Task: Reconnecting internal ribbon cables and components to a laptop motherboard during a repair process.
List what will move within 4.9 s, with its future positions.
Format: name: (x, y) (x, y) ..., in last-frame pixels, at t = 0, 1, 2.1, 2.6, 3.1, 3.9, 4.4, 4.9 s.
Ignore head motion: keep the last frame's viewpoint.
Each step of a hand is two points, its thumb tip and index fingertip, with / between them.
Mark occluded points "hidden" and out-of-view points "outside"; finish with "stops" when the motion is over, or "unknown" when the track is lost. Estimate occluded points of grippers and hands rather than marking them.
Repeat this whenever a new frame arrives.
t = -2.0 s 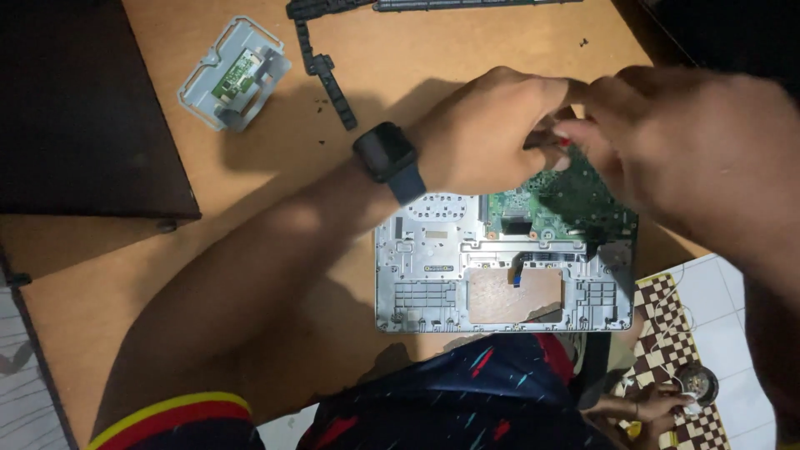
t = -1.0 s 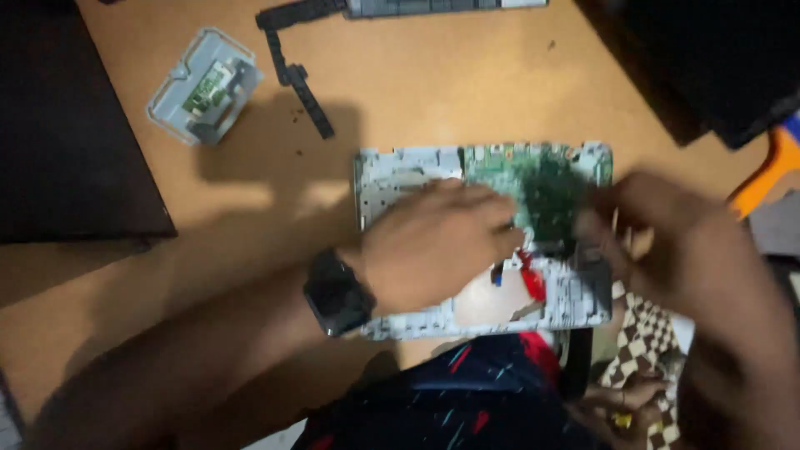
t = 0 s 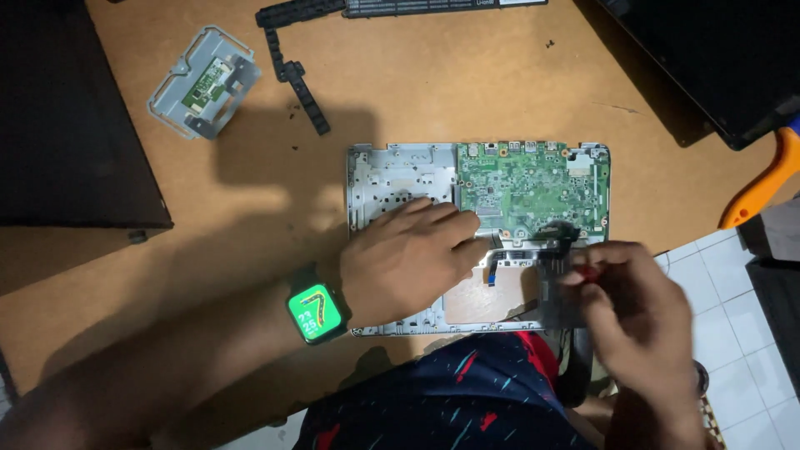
small red-handled screwdriver: (585, 271) hidden hidden (538, 272) (531, 252) (521, 220) (518, 225) (513, 258)
wide black ribbon cable: (490, 240) (492, 235) (499, 231) (497, 231) (501, 223) (491, 222) stops
left hand: (453, 258)/(466, 251) (468, 247)/(465, 250) (479, 241)/(481, 240) (477, 233)/(472, 243) (474, 233)/(486, 226) (476, 233)/(458, 251) (468, 233)/(469, 234) (473, 235)/(480, 228)
right hand: (589, 291)/(580, 263) (548, 268)/(528, 236) (601, 258)/(596, 228) (555, 263)/(532, 237) (564, 265)/(547, 233) (520, 216)/(513, 211) (521, 224)/(513, 212) (507, 243)/(507, 213)

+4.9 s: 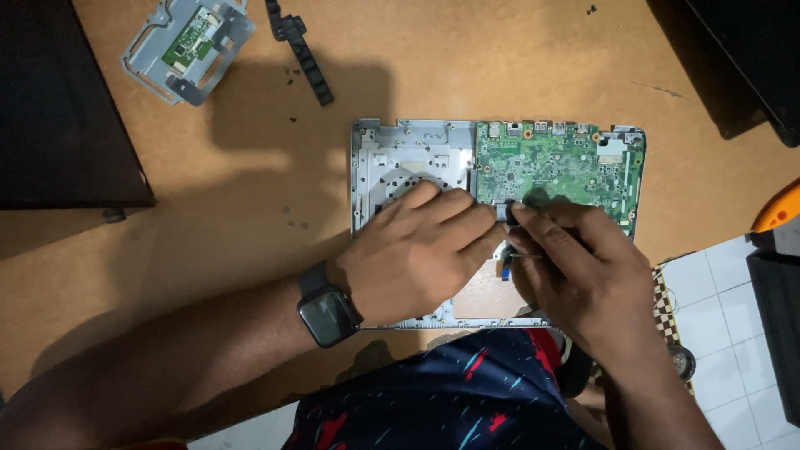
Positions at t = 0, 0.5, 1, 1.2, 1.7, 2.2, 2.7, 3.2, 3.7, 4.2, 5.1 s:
small red-handled screwdriver: (526, 256) (523, 258) (523, 263) (525, 265) (525, 270) (526, 260) (522, 256) (513, 246) (513, 255) (529, 253) (526, 229)
left hand: (485, 232)/(493, 224) (476, 219)/(490, 208) (489, 213)/(480, 226) (488, 213)/(480, 225) (493, 219)/(487, 202) (478, 220)/(492, 204) (475, 219)/(489, 205) (474, 217)/(485, 208) (478, 218)/(489, 206) (477, 219)/(488, 208) (478, 219)/(482, 213)
right hand: (520, 239)/(522, 207) (515, 234)/(519, 203) (517, 237)/(519, 204) (516, 234)/(519, 206) (518, 239)/(520, 224) (523, 237)/(515, 217) (514, 233)/(514, 216) (511, 232)/(514, 205) (511, 227)/(521, 210) (512, 230)/(527, 212) (513, 228)/(517, 213)

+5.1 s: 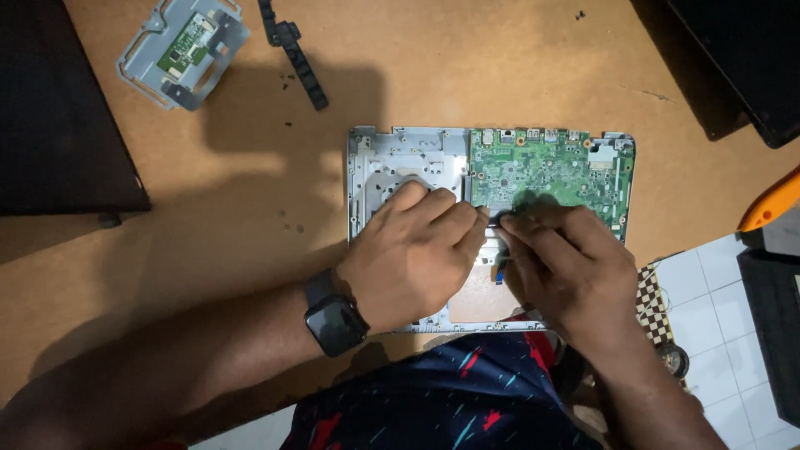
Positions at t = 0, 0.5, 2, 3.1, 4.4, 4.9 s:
small red-handled screwdriver: (518, 234) (516, 222) (523, 207) (526, 211) (515, 207) (532, 203)
left hand: (471, 226)/(475, 220) (469, 225)/(474, 219) (454, 231)/(464, 230) (463, 219)/(461, 244) (458, 211)/(460, 231) (468, 208)/(463, 217)
right hand: (506, 233)/(509, 219) (494, 230)/(530, 217) (494, 223)/(518, 207) (531, 219)/(528, 205) (520, 206)/(521, 203) (522, 216)/(513, 201)

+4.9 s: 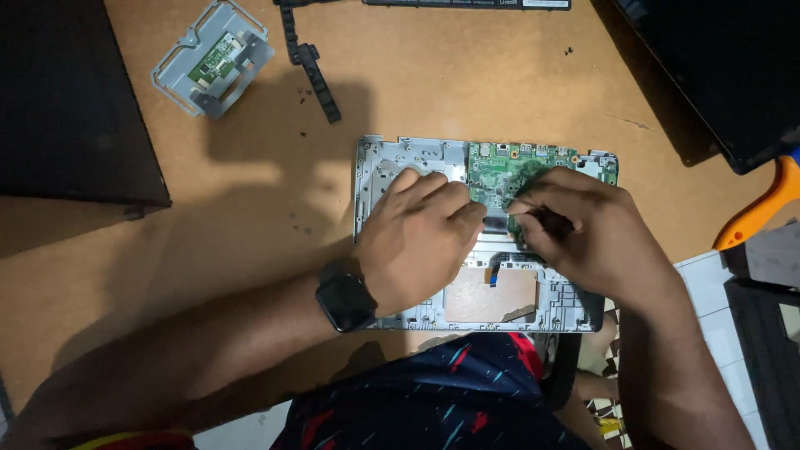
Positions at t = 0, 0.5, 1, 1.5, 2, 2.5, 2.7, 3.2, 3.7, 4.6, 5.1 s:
small red-handled screwdriver: (528, 212) (530, 216) (535, 217) (528, 256) (609, 251) (603, 266) (624, 258) hidden hidden (594, 260) (598, 263)
narrow black ribbon cable with blue ends: (524, 256) (524, 256) (524, 256) (524, 256) (524, 256) (524, 256) (524, 256) (524, 256) (524, 256) (533, 262) (551, 262)
left hand: (469, 215)/(464, 223) (461, 212)/(466, 223) (466, 203)/(475, 218) (496, 256)/(495, 236) (495, 259)/(483, 242) (505, 245)/(488, 261) (486, 245)/(482, 249) (487, 238)/(470, 234) (489, 250)/(480, 259) (506, 259)/(497, 272) (539, 272)/(522, 272)
right hand: (518, 224)/(510, 211) (513, 220)/(516, 211) (519, 221)/(521, 212) (534, 261)/(517, 233) (620, 254)/(603, 236) (606, 269)/(591, 249) (631, 260)/(621, 251) (618, 250)/(621, 235) (564, 267)/(583, 240) (579, 259)/(607, 247) (575, 256)/(594, 251)

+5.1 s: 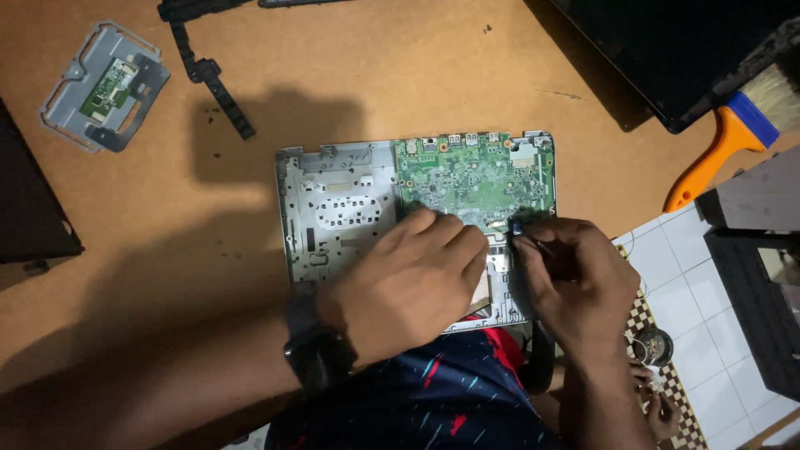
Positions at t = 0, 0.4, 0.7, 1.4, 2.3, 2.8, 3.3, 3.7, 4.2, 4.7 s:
small red-handled screwdriver: (540, 247) (538, 247) (531, 265) (532, 262) (533, 265) (533, 267) (532, 253) (538, 241) (528, 264) (533, 262)
narrow black ribbon cable with blue ends: (500, 250) (516, 237) (513, 232) (520, 223) hidden hidden (518, 232) stops
left hand: (473, 268)/(459, 269) (491, 252)/(483, 263) (488, 260)/(480, 265) (494, 243)/(480, 266) (521, 225)/(524, 230) (511, 213)/(520, 218) (480, 251)/(485, 254) (488, 253)/(498, 239) (484, 251)/(494, 247) (488, 251)/(488, 259)
right hand: (518, 242)/(535, 236) (519, 243)/(528, 223) (527, 237)/(531, 235) (525, 239)/(527, 237) (531, 259)/(534, 252) (532, 257)/(531, 243) (521, 247)/(526, 237) (517, 239)/(528, 226) (517, 237)/(522, 229) (525, 235)/(527, 234)

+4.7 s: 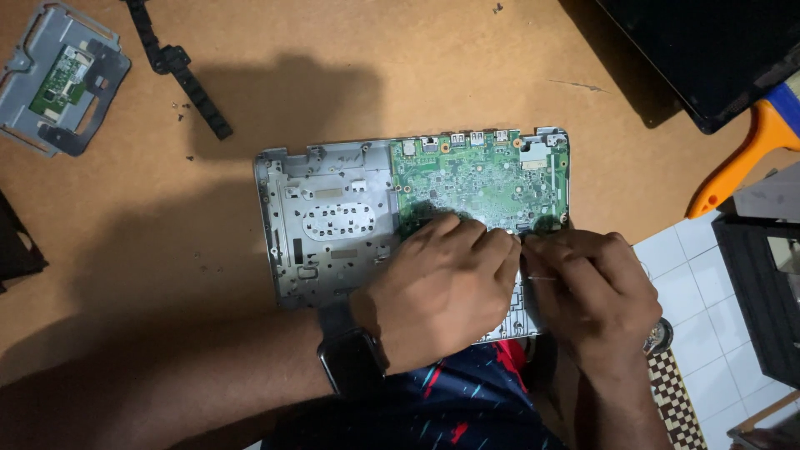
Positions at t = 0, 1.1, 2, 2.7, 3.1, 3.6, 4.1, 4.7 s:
small red-handled screwdriver: (542, 279) (545, 290) (536, 292) (549, 263) (558, 256) (550, 243) (607, 266) hidden
narrow black ribbon cable with blue ends: (522, 243) (547, 232) (524, 226) (523, 228) (520, 234) (517, 241) (500, 271) (500, 271)
left hand: (493, 267)/(492, 275) (491, 266)/(498, 253) (480, 254)/(497, 253) (484, 261)/(486, 260) (487, 262)/(486, 258) (480, 265)/(478, 264) (478, 262)/(474, 264) (500, 265)/(488, 279)
right hand: (534, 248)/(536, 248) (535, 246)/(544, 240) (531, 246)/(537, 243) (529, 243)/(544, 235) (524, 243)/(541, 233) (524, 246)/(532, 229) (582, 245)/(585, 232) (623, 244)/(616, 235)

